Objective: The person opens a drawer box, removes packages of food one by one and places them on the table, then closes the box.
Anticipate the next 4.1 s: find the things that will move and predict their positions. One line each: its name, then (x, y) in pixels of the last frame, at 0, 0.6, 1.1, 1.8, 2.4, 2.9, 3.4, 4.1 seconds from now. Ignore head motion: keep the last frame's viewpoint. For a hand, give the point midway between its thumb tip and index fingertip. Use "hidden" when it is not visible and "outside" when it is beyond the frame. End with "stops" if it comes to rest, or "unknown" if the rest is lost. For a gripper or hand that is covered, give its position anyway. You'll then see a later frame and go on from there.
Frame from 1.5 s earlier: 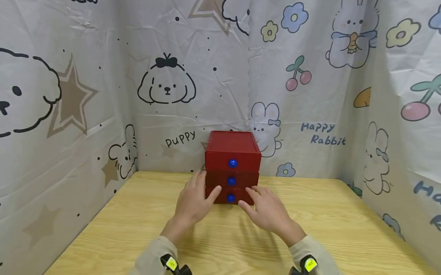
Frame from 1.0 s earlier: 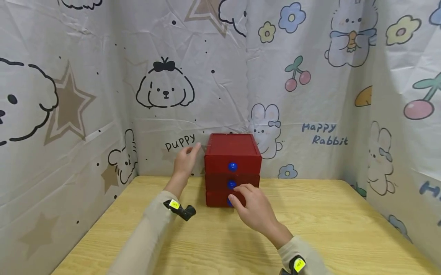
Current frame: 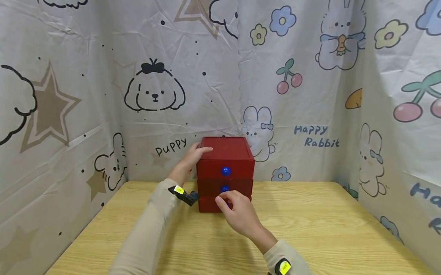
left hand: (208, 145) (214, 152) stops
right hand: (216, 196) (214, 195) (221, 174) (221, 169) (221, 171) stops

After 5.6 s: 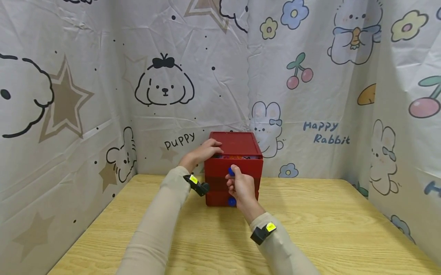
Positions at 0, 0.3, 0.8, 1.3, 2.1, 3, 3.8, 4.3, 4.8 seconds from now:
right hand: (229, 170) (229, 170) (229, 171) (230, 172) (229, 173) (229, 175) (229, 177) stops

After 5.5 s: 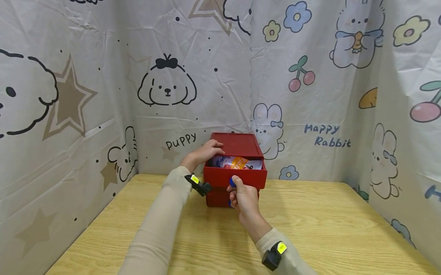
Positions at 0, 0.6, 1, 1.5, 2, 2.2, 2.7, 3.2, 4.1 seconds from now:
red top drawer with blue knob: (235, 178) (235, 180) (236, 180) (235, 181) (235, 183) (235, 183) (235, 185) (235, 186) (235, 189)
right hand: (231, 181) (231, 182) (231, 184) (231, 185) (231, 186) (231, 187) (230, 189) (231, 190) (230, 194)

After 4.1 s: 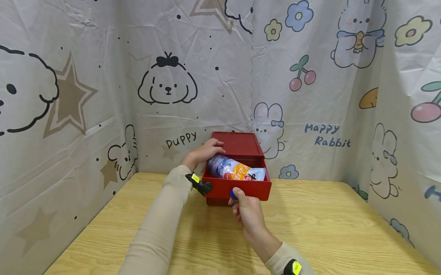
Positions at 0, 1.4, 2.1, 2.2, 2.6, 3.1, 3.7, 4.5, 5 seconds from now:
right hand: (231, 193) (231, 195) (227, 208) (229, 206) (232, 166) (224, 171) (228, 172) (225, 169) (227, 166)

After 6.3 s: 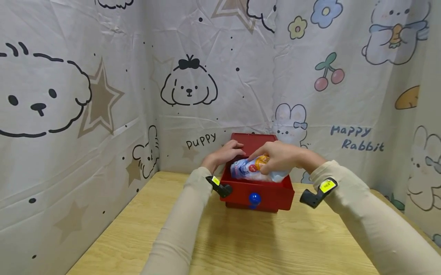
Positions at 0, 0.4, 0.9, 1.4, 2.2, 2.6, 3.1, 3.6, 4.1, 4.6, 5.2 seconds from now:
pale blue and orange food pouch: (258, 169) (262, 166) (267, 163) (277, 155) (301, 143) (310, 145) (321, 148) (331, 163) (332, 182) (329, 190) (325, 200)
right hand: (254, 165) (258, 163) (262, 159) (272, 152) (295, 141) (304, 142) (316, 145) (327, 160) (328, 177) (326, 186) (323, 193)

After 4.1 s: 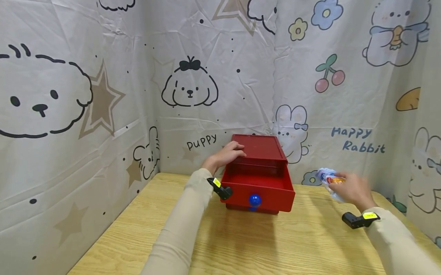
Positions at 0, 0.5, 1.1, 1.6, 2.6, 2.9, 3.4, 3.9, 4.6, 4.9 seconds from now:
pale blue and orange food pouch: (333, 183) (330, 191) (326, 201) (326, 202) (325, 205) (325, 205) (325, 208) (327, 209) (331, 211) (331, 211)
right hand: (329, 179) (327, 187) (324, 195) (323, 196) (319, 201) (319, 201) (321, 192) (315, 186) (310, 175) (307, 172)

